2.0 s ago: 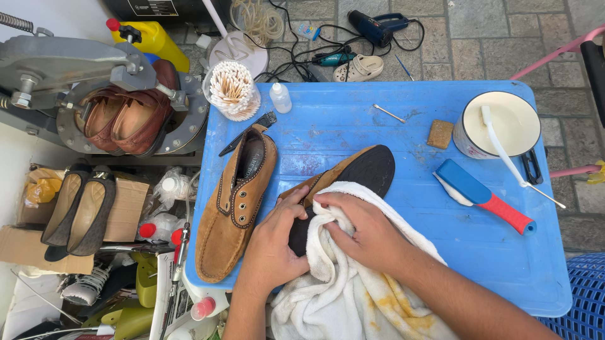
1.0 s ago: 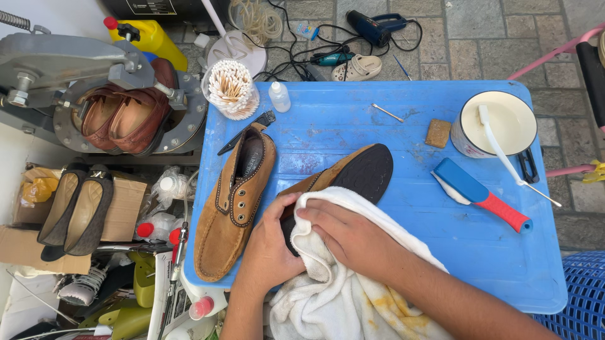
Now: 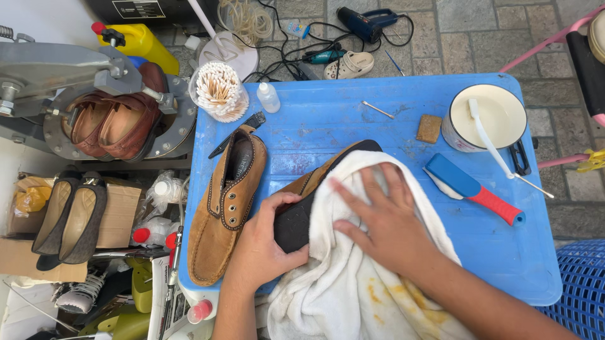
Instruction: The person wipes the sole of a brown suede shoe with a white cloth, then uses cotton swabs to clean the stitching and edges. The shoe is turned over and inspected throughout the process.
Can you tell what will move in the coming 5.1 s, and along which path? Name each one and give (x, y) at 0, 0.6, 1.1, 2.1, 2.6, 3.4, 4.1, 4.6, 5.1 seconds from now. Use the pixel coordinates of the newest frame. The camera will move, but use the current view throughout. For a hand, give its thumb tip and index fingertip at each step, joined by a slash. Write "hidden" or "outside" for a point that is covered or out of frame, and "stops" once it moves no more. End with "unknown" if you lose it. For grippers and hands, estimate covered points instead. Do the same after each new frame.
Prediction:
brown suede shoe with black sole: (317, 186) (326, 189) (324, 197) (326, 199) (329, 199) (333, 195) stops
stained white cloth: (359, 263) (357, 283) (361, 272) (339, 308) (378, 286) (379, 277) (372, 281) stops
left hand: (310, 247)/(290, 195) (312, 246)/(288, 194) (307, 254)/(285, 198) (307, 249)/(287, 191) (337, 242)/(322, 169) (338, 238)/(327, 166) stops
right hand: (336, 226)/(333, 182) (342, 254)/(321, 233) (342, 244)/(337, 201) (379, 310)/(359, 294) (396, 212)/(406, 198) (379, 182)/(383, 164) (369, 192)/(375, 191) (371, 196)/(381, 199) (370, 191)/(379, 194)

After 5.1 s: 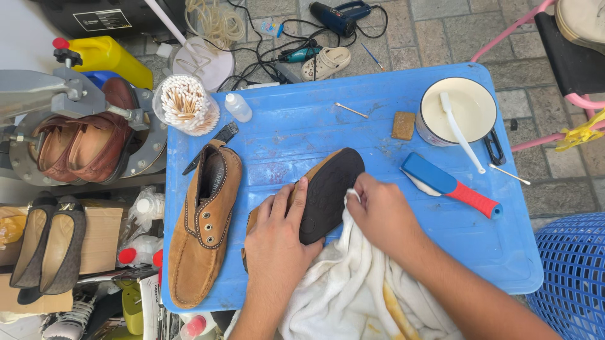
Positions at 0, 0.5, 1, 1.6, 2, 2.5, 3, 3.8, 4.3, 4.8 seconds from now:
brown suede shoe with black sole: (312, 201) (306, 194) (316, 197) (319, 198) (317, 199) (320, 197) (321, 197) (324, 191) (329, 209) (330, 212)
stained white cloth: (359, 283) (353, 288) (355, 298) stops
wooden cotton swab: (352, 110) (352, 110) (352, 110) (352, 110) (352, 110) (352, 110) (352, 110) (318, 148) (295, 184) (267, 220)
left hand: (320, 243)/(304, 175) (315, 235)/(287, 172) (316, 244)/(281, 180) (259, 260)/(244, 237) (237, 249)/(237, 248) (283, 239)/(263, 218) (265, 221)/(270, 213) (306, 239)/(271, 192) (220, 247)/(157, 226) (352, 217)/(330, 153)
right hand: (350, 193)/(359, 195) (344, 212)/(352, 214) (341, 204)/(362, 136) (376, 162)/(368, 143) (379, 160)/(369, 143) (384, 160)/(371, 140) (352, 191)/(369, 140) (348, 201)/(371, 135) (366, 170)/(367, 137) (361, 184)/(383, 125)

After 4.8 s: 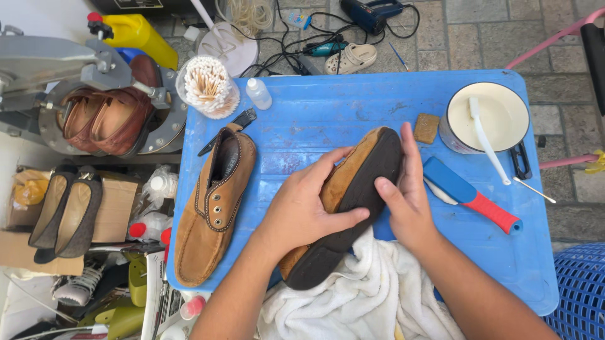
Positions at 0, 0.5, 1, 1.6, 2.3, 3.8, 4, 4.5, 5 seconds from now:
brown suede shoe with black sole: (345, 206) (349, 192) (349, 206) (344, 195) (344, 193) (340, 191) (320, 209) (301, 211) (308, 211)
wooden cotton swab: (280, 211) (241, 254) (241, 254) (241, 254) (241, 254) (241, 254) (241, 254) (241, 254) hidden
left hand: (367, 212)/(350, 147) (348, 163)/(346, 152) (350, 187)/(341, 169) (358, 198)/(343, 172) (357, 194)/(342, 171) (353, 186)/(336, 173) (315, 168)/(305, 168) (211, 87)/(197, 86) (315, 120)/(308, 123)
right hand: (378, 180)/(406, 124) (339, 220)/(381, 151) (374, 134)/(353, 138) (377, 155)/(358, 145) (374, 159)/(354, 142) (378, 147)/(361, 138) (363, 155)/(358, 130) (347, 173)/(352, 134) (365, 170)/(385, 136)

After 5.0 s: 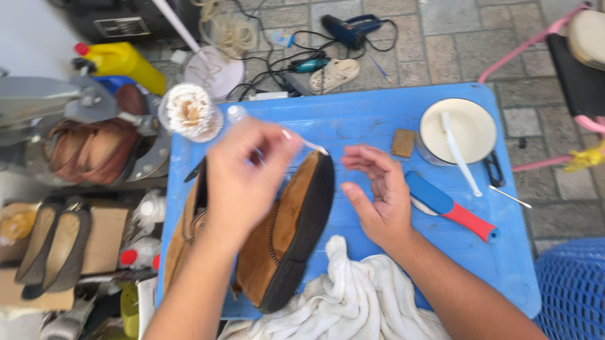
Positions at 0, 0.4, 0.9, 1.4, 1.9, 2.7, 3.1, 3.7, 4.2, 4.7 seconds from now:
brown suede shoe with black sole: (288, 231) (297, 235) (287, 238) (282, 244) (285, 251) (285, 250) (285, 248) (284, 247) (284, 252) (285, 255)
wooden cotton swab: (308, 144) (417, 139) (460, 136) (363, 175) (357, 197) (351, 203) (353, 195) (344, 211) (339, 221) (335, 227)
left hand: (291, 142)/(285, 144) (332, 190)/(313, 150) (311, 226)/(307, 160) (311, 244)/(313, 169) (312, 258)/(326, 190) (309, 257)/(322, 185) stops
right hand: (345, 186)/(361, 153) (428, 150)/(433, 143) (454, 137)/(460, 132) (373, 188)/(380, 185) (358, 200)/(356, 197) (349, 205)/(351, 204) (352, 195)/(353, 199) (343, 212)/(347, 214) (337, 223)/(341, 225) (333, 228)/(340, 229)

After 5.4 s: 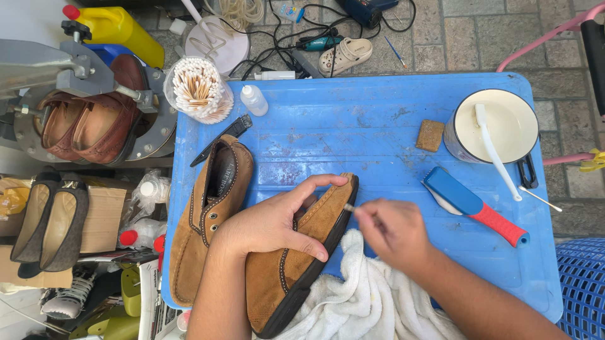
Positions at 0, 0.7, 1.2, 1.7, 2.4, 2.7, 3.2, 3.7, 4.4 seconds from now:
brown suede shoe with black sole: (300, 255) (301, 253) (300, 255) (299, 254) (297, 213) (299, 215) (298, 215) (309, 204) (312, 205)
wooden cotton swab: (359, 212) (367, 188) (366, 189) (362, 191) (358, 206) (349, 212) (352, 212) (485, 125) (360, 215)
left hand: (326, 263)/(341, 180) (326, 259)/(341, 180) (326, 261)/(342, 180) (326, 260)/(341, 178) (322, 190)/(313, 128) (325, 194)/(316, 131) (323, 199)/(316, 132) (328, 189)/(315, 140) (324, 195)/(321, 140)
right hand: (358, 213)/(362, 215) (370, 188)/(365, 194) (369, 187)/(366, 193) (365, 190)/(362, 197) (359, 212)/(362, 200) (346, 219)/(349, 210) (351, 216)/(352, 208) (480, 127)/(491, 121) (370, 221)/(357, 201)

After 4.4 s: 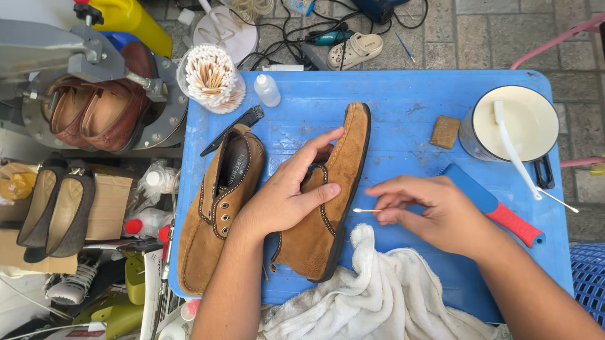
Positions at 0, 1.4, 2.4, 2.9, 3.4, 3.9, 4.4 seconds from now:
wooden cotton swab: (373, 211) (352, 210) (352, 215) (352, 216) (347, 225) (357, 196) (352, 202)
right hand: (384, 217)/(371, 196) (352, 215)/(351, 210) (355, 221)/(358, 217) (354, 223)/(357, 220) (351, 227)/(355, 225) (359, 201)/(361, 197) (356, 207)/(355, 206)

